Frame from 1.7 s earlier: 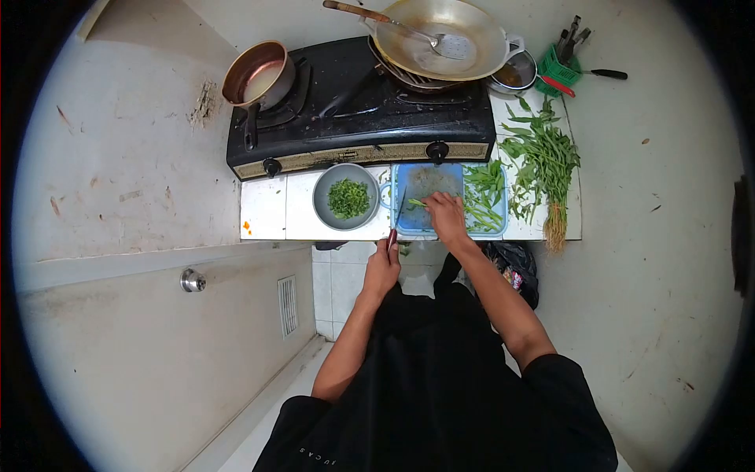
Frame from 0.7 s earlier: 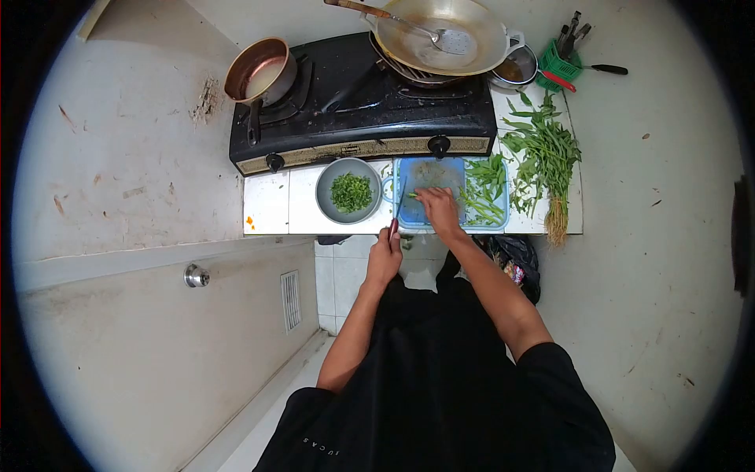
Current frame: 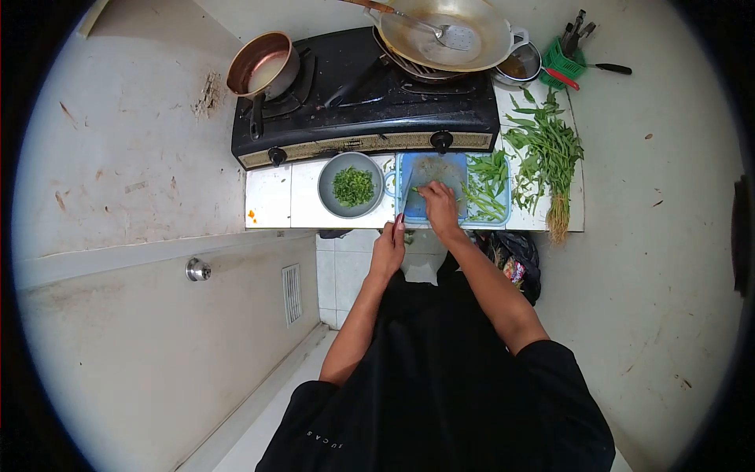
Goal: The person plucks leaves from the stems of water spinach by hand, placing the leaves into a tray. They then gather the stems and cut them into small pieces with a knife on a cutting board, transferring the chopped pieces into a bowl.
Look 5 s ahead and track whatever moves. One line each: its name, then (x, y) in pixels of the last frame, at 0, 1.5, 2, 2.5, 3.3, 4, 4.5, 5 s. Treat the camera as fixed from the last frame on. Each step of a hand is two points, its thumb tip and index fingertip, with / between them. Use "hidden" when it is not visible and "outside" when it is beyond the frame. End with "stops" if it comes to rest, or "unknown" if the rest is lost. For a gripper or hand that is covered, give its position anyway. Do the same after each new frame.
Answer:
kitchen knife with dark red handle: (405, 201) (409, 196) (408, 203) (409, 199) (412, 189) stops
left hand: (400, 224)/(398, 224) (405, 213)/(401, 219) (405, 220)/(400, 224) (404, 216)/(401, 219) (410, 206)/(406, 211) (412, 211)/(407, 216) (411, 209)/(407, 216) (416, 205)/(412, 212)

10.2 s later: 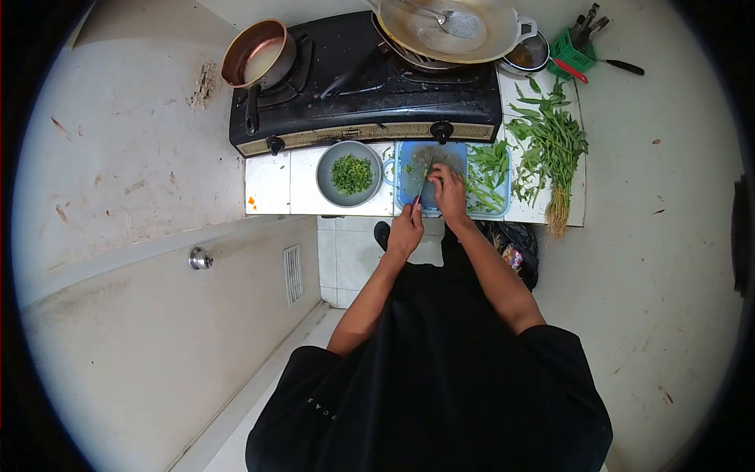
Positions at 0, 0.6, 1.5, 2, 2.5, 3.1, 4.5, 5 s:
right hand: (434, 173)/(435, 164) (434, 175)/(434, 165) (435, 176)/(437, 167) (435, 177)/(437, 169) (435, 177)/(435, 169) (436, 176)/(436, 166) (437, 181)/(434, 179) (433, 176)/(428, 174)

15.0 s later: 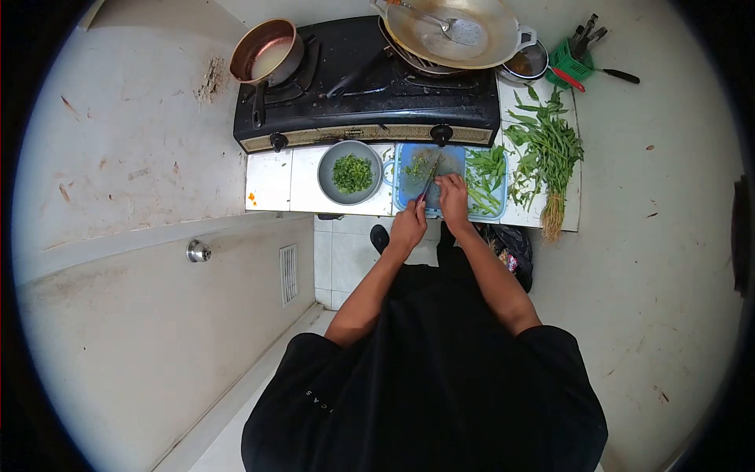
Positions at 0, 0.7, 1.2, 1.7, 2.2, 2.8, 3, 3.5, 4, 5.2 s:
kitchen knife with dark red handle: (428, 183) (430, 187) (427, 188) (431, 187) (428, 199) (422, 190) (425, 189) (422, 194) (425, 186) (420, 193)
left hand: (422, 201)/(415, 204) (425, 204)/(420, 208) (420, 208)/(414, 210) (424, 206)/(420, 210) (421, 217)/(415, 219) (416, 206)/(412, 210) (419, 206)/(415, 210) (417, 214)/(410, 215) (419, 203)/(414, 208) (415, 209)/(411, 215)

